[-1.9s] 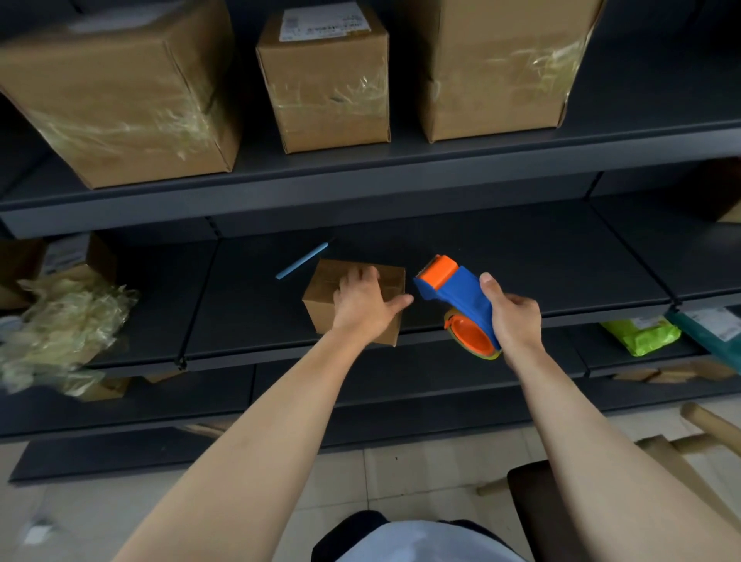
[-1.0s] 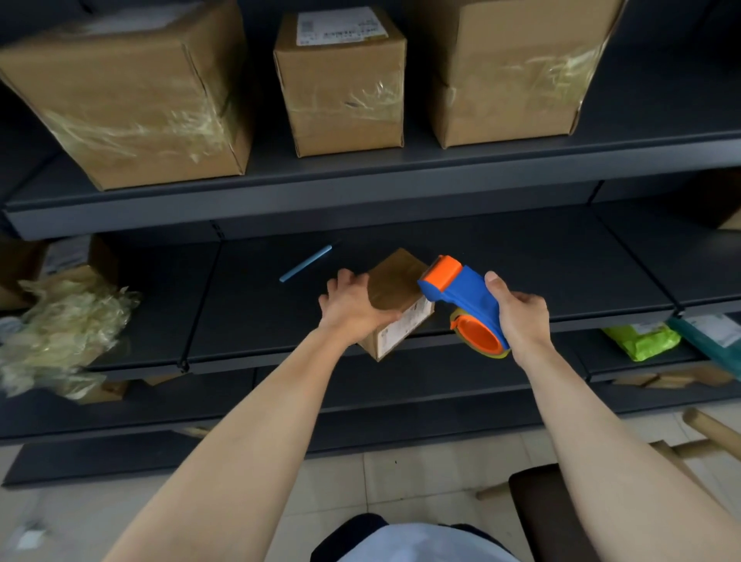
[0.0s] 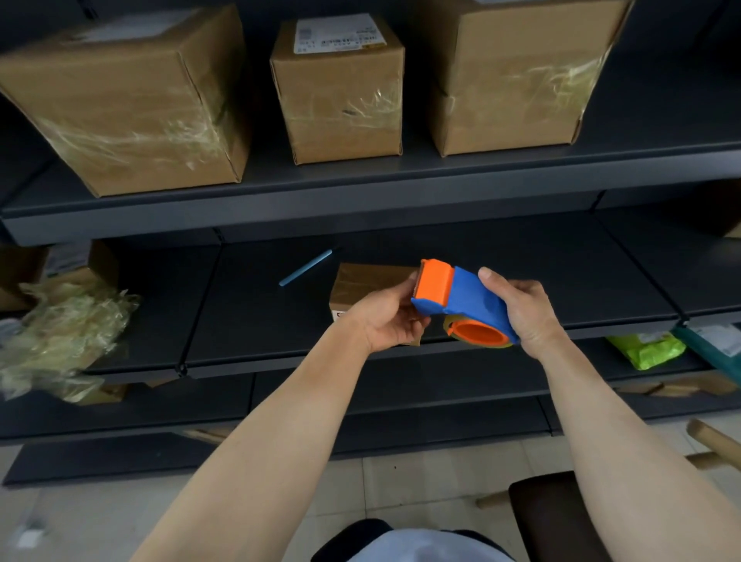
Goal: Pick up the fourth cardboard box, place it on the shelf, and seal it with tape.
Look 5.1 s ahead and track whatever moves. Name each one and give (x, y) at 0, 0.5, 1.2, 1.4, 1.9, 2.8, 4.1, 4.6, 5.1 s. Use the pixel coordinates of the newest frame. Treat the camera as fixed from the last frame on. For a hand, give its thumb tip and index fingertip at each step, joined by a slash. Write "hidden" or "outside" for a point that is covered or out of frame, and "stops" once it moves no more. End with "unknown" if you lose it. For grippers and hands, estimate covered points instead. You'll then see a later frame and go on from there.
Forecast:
blue and orange tape dispenser: (465, 302) (474, 288) (507, 288) (504, 288) (478, 305) (467, 320) (459, 345) (474, 320) (432, 299)
left hand: (423, 275)/(432, 297) (406, 275)/(409, 276) (332, 274)/(326, 276) (334, 273)/(326, 276) (336, 278)/(332, 279) (420, 288)/(382, 280) (406, 288)/(381, 276) (378, 258)/(375, 267) (368, 268)/(366, 257)
right hand: (477, 268)/(476, 293) (477, 254)/(484, 280) (496, 263)/(523, 280) (490, 262)/(516, 281) (464, 279)/(491, 302) (453, 292)/(487, 317) (455, 311)/(477, 338) (466, 276)/(502, 304) (429, 253)/(459, 287)

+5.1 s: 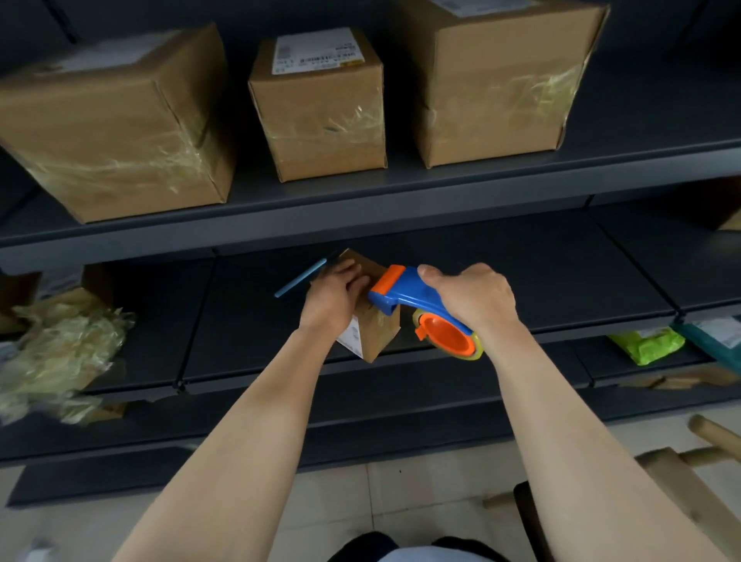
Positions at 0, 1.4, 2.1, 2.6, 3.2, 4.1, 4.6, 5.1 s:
small cardboard box with white label: (365, 307) (364, 321) (373, 320) (378, 319) (363, 312) (362, 314) (367, 306) (365, 305)
blue and orange tape dispenser: (426, 307) (390, 311) (508, 360) (455, 362) (451, 362) (417, 308) (482, 345) (425, 322)
left hand: (361, 277)/(360, 266) (339, 281)/(341, 297) (341, 277)/(339, 299) (348, 285)/(345, 283) (410, 313)/(386, 295) (354, 270)/(345, 288) (355, 260)/(345, 280) (355, 260)/(340, 279)
right hand: (420, 262)/(452, 294) (388, 271)/(423, 291) (488, 317)/(531, 346) (450, 327)/(478, 351) (449, 325)/(474, 355) (410, 261)/(445, 294) (471, 300)/(513, 334) (419, 290)/(458, 310)

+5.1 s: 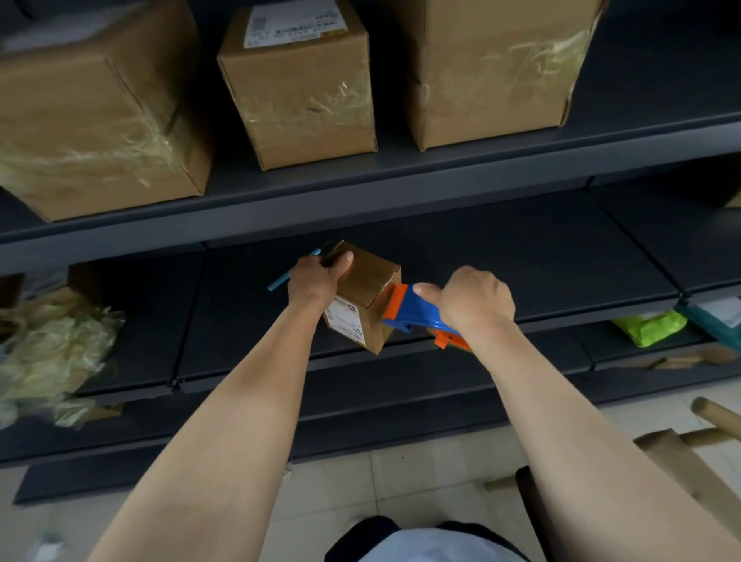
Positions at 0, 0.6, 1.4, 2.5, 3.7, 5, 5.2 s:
small cardboard box with white label: (361, 297) (363, 296) (360, 295) (367, 290) (362, 299) (351, 301) (345, 302)
blue and orange tape dispenser: (423, 314) (472, 286) (476, 292) stops
left hand: (348, 250)/(334, 271) (348, 250)/(334, 275) (348, 254)/(337, 276) (317, 260)/(315, 281) (321, 273)/(327, 304) (340, 295)/(313, 328) (344, 296)/(343, 324)
right hand: (416, 281)/(457, 300) (445, 283)/(473, 272) (363, 263)/(364, 284) (376, 281)/(411, 291) (407, 271)/(401, 278) (400, 301)/(420, 267) (380, 328)/(358, 269)

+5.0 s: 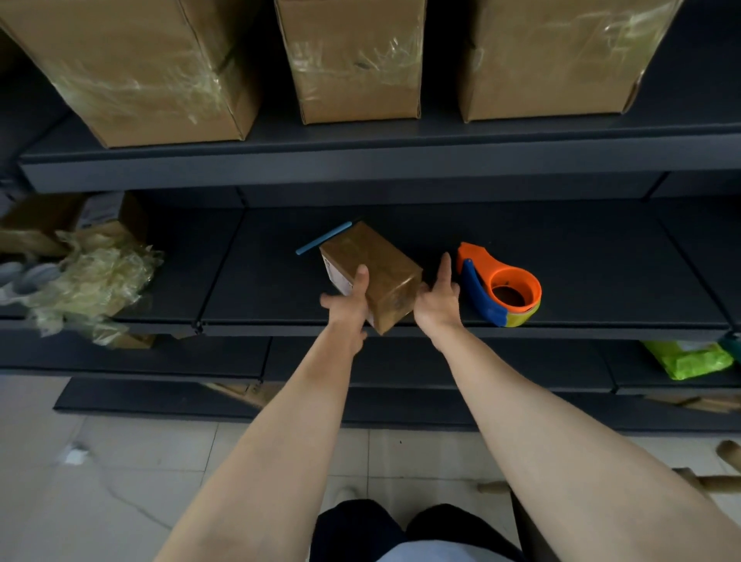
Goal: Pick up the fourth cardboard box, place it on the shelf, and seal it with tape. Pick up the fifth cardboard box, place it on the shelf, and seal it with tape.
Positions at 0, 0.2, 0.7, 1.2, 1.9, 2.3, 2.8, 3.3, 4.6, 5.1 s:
small cardboard box with white label: (372, 275) (366, 274) (393, 263) (404, 278) (423, 355) (676, 528) outside outside outside outside
left hand: (363, 266)/(332, 295) (366, 267)/(361, 297) (381, 289)/(371, 304) (405, 305)/(378, 289) (416, 400)/(367, 347) outside/(528, 478) outside outside outside outside
right hand: (420, 282)/(447, 252) (396, 306)/(384, 243) (405, 277)/(414, 249) (409, 300)/(436, 265) (436, 386)/(468, 322) outside outside outside outside outside

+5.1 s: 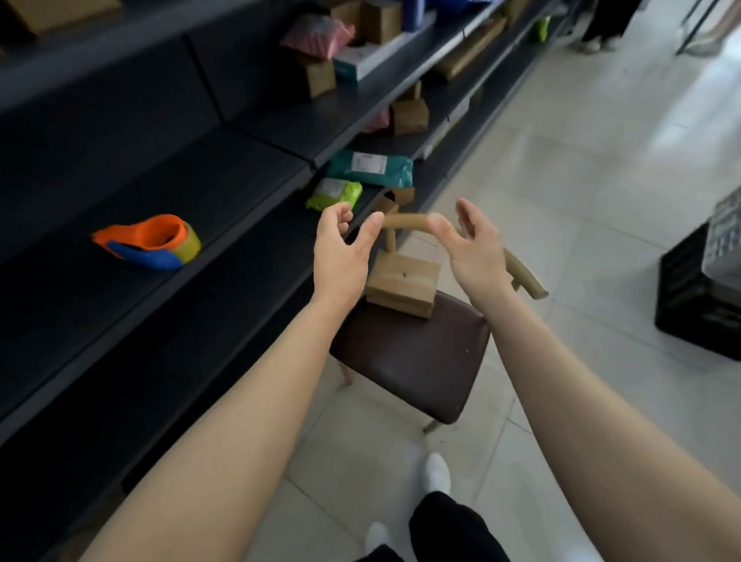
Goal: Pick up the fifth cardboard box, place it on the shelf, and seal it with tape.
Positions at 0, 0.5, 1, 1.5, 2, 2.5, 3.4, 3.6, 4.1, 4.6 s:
cardboard box with torn flap: (403, 283) (403, 283) (404, 280) (404, 281) (401, 263) (323, 209) (15, 337) (10, 336) (4, 331) (31, 318)
left hand: (377, 214)/(353, 203) (395, 225)/(374, 225) (391, 250)/(371, 251) (389, 249)/(370, 262) (368, 226)/(347, 247) (261, 196)/(250, 219) outside outside outside outside
right hand: (430, 214)/(459, 199) (443, 229)/(462, 229) (428, 252)/(444, 260) (425, 254)/(435, 266) (430, 232)/(445, 238) (360, 167)/(379, 163) (6, 293)/(54, 272) outside/(45, 278) (5, 240)/(52, 241) (9, 287)/(48, 289)

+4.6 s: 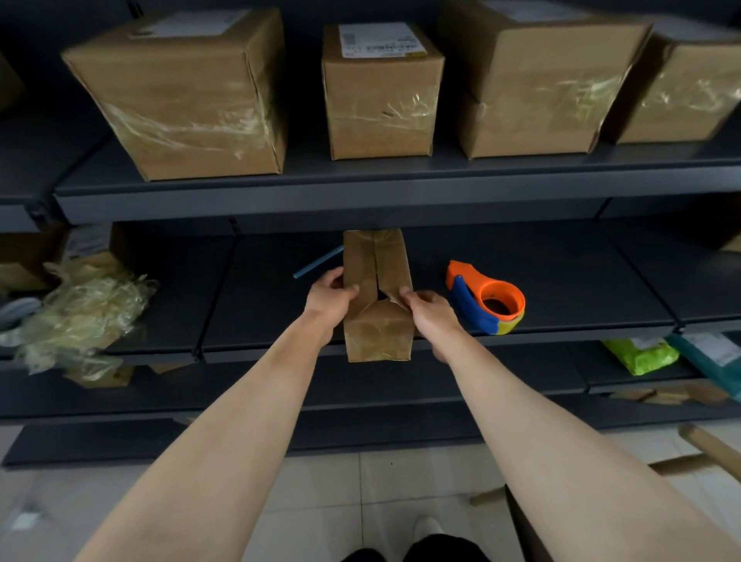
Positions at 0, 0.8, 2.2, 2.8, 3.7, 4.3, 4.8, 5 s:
blue and orange tape dispenser: (486, 299) (486, 299) (485, 292) (475, 285) (484, 295) (475, 304) (508, 339) (502, 338)
cardboard box with torn flap: (377, 294) (376, 290) (381, 288) (383, 288) (399, 297) (404, 302) stops
left hand: (358, 285)/(341, 268) (372, 307)/(349, 284) (377, 302)/(369, 273) (391, 299)/(372, 276) (405, 285)/(410, 282) (438, 263)/(443, 272) (407, 234)/(414, 263) (419, 259)/(414, 260)
right hand: (403, 284)/(409, 292) (398, 292)/(400, 293) (465, 303)/(495, 288) (487, 311)/(480, 311) (532, 282)/(531, 326) (508, 283)/(503, 320) (520, 317)/(544, 350) (516, 315)/(533, 348)

